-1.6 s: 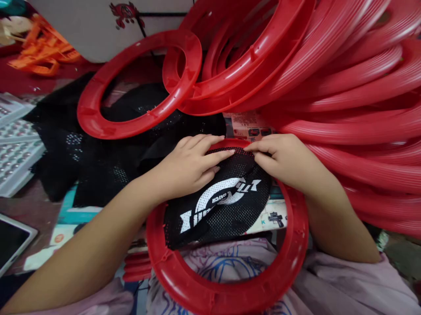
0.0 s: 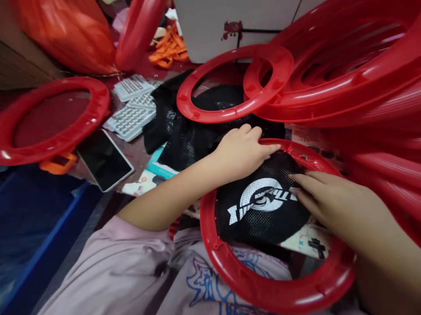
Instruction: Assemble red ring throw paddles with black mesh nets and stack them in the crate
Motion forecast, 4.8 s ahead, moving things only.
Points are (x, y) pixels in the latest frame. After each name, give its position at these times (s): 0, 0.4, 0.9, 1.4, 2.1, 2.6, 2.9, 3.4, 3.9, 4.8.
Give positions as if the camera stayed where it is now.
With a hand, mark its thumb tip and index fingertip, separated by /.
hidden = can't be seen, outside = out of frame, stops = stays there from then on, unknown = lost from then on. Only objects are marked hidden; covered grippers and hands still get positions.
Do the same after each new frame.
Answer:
red plastic ring: (278, 226) (259, 232) (255, 232) (254, 232) (253, 230) (253, 228) (253, 229) (250, 229) (267, 212) (265, 227)
black mesh net with Throw Ball logo: (262, 198) (247, 213) (248, 212) (247, 211) (249, 213) (249, 212) (249, 212) (246, 213) (254, 203) (258, 218)
left hand: (266, 155)/(277, 147) (268, 162)/(277, 147) (272, 161)/(271, 168) (274, 156)/(271, 162) (269, 163)/(281, 163) (269, 165)/(283, 164) (269, 165)/(283, 164) (265, 163)/(281, 152) (252, 149)/(259, 136) (262, 155)/(262, 156)
right hand: (297, 191)/(291, 182) (284, 191)/(271, 188) (297, 179)/(278, 169) (297, 176)/(277, 164) (306, 180)/(286, 174) (306, 172)/(289, 168) (305, 171)/(289, 167) (303, 170)/(289, 163) (288, 191)/(282, 188) (301, 186)/(284, 178)

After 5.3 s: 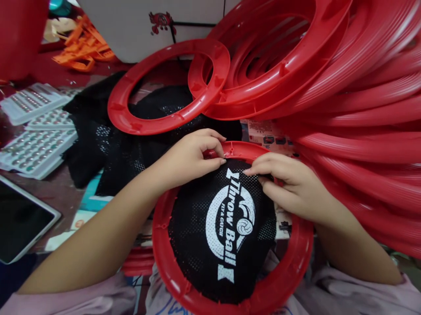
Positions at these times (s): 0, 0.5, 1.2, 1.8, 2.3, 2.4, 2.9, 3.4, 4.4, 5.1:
left hand: (224, 159)/(223, 160) (226, 159)/(223, 162) (225, 150)/(220, 156) (232, 150)/(236, 149) (227, 162)/(229, 157) (227, 162)/(230, 159) (232, 159)/(229, 161) (232, 150)/(225, 155) (235, 157)/(243, 147) (233, 160)/(240, 156)
right hand: (267, 179)/(244, 178) (266, 177)/(245, 178) (255, 175)/(239, 176) (257, 168)/(245, 171) (250, 197)/(242, 165) (249, 201)/(242, 167) (239, 189)/(247, 184) (252, 178)/(234, 169) (261, 161)/(248, 158) (262, 164)/(251, 162)

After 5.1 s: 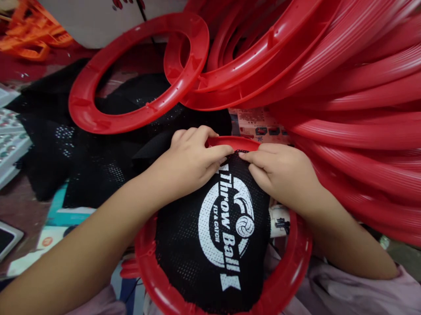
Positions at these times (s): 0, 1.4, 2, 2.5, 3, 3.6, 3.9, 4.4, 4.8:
red plastic ring: (223, 232) (230, 234) (230, 232) (229, 230) (230, 231) (231, 229) stops
black mesh net with Throw Ball logo: (214, 227) (226, 231) (226, 228) (226, 226) (227, 226) (230, 224) stops
left hand: (221, 157)/(230, 151) (220, 153)/(222, 149) (228, 148)/(224, 152) (225, 140)/(219, 144) (225, 142)/(219, 146) (229, 157)/(242, 151) stops
right hand: (252, 159)/(241, 157) (248, 178)/(238, 177) (255, 165)/(238, 163) (249, 161)/(239, 154) (255, 162)/(241, 157) (260, 144)/(246, 135) (259, 143)/(247, 135) (262, 144)/(248, 136) (263, 147)/(254, 132)

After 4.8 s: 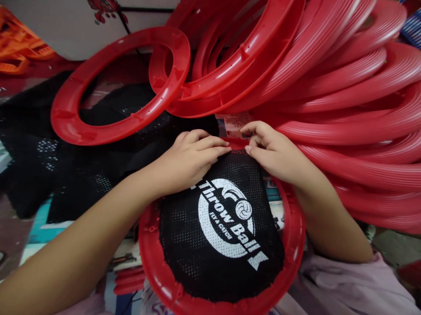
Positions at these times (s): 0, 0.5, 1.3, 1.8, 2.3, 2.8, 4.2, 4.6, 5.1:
red plastic ring: (222, 227) (221, 226) (214, 228) (216, 238) (216, 238) (215, 240) (219, 239) (218, 235) (217, 232)
black mesh net with Throw Ball logo: (221, 224) (221, 222) (216, 225) (217, 236) (218, 237) (217, 238) (221, 233) (220, 231) (220, 228)
left hand: (216, 159)/(231, 152) (215, 159)/(230, 152) (185, 165)/(214, 153) (208, 160)/(210, 153) (217, 162)/(222, 163) (215, 162)/(220, 161) (215, 151)/(210, 156) (221, 165)/(232, 148) (222, 167)/(232, 152)
right hand: (248, 149)/(239, 135) (247, 148)/(236, 139) (247, 171)/(246, 176) (234, 179)/(238, 184) (242, 183)/(239, 190) (232, 182)/(229, 175) (248, 160)/(232, 161) (251, 154)/(234, 147) (249, 149)/(232, 147)

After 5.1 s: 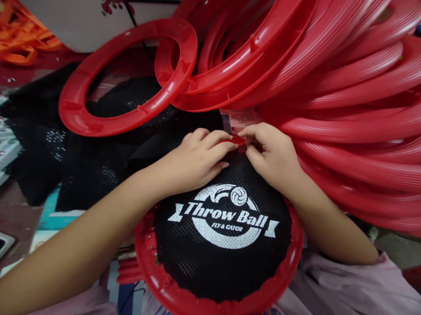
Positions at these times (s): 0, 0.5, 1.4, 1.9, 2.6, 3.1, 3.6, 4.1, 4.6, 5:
left hand: (225, 162)/(235, 148) (224, 161)/(233, 147) (224, 162)/(233, 148) (208, 155)/(214, 143) (223, 155)/(221, 153) (219, 147)/(213, 149) (218, 146)/(212, 149) (216, 131)/(214, 140) (216, 142)/(217, 134) (215, 142)/(218, 133)
right hand: (253, 145)/(236, 141) (252, 146)/(242, 135) (246, 142)/(245, 126) (251, 149)/(254, 156) (241, 166)/(241, 167) (244, 158)/(226, 157) (244, 153)/(232, 153) (247, 146)/(238, 132) (242, 144)/(236, 131) (239, 143)/(232, 132)

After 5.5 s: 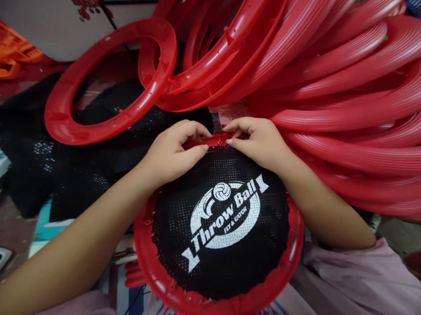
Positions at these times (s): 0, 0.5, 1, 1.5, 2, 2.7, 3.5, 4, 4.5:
red plastic ring: (219, 225) (219, 225) (217, 226) (216, 226) (218, 225) (216, 223) (218, 225) (222, 257) (177, 271)
black mesh net with Throw Ball logo: (221, 221) (221, 221) (219, 223) (218, 223) (220, 221) (219, 220) (220, 220) (221, 246) (179, 255)
red plastic ring: (111, 81) (111, 81) (111, 81) (111, 81) (111, 81) (111, 81) (111, 81) (111, 81) (50, 76)
left hand: (207, 147)/(211, 140) (217, 161)/(224, 148) (214, 162)/(217, 146) (212, 163)/(216, 146) (212, 164)/(218, 146) (210, 163)/(214, 147) (212, 163)/(215, 142) outside/(201, 302) outside/(79, 266)
right hand: (231, 141)/(222, 133) (236, 141)/(225, 134) (242, 146)/(247, 155) (241, 149)/(242, 156) (247, 145)/(245, 151) (249, 156)/(253, 161) (256, 146)/(255, 154) (202, 154)/(191, 144) (48, 83)/(36, 68)

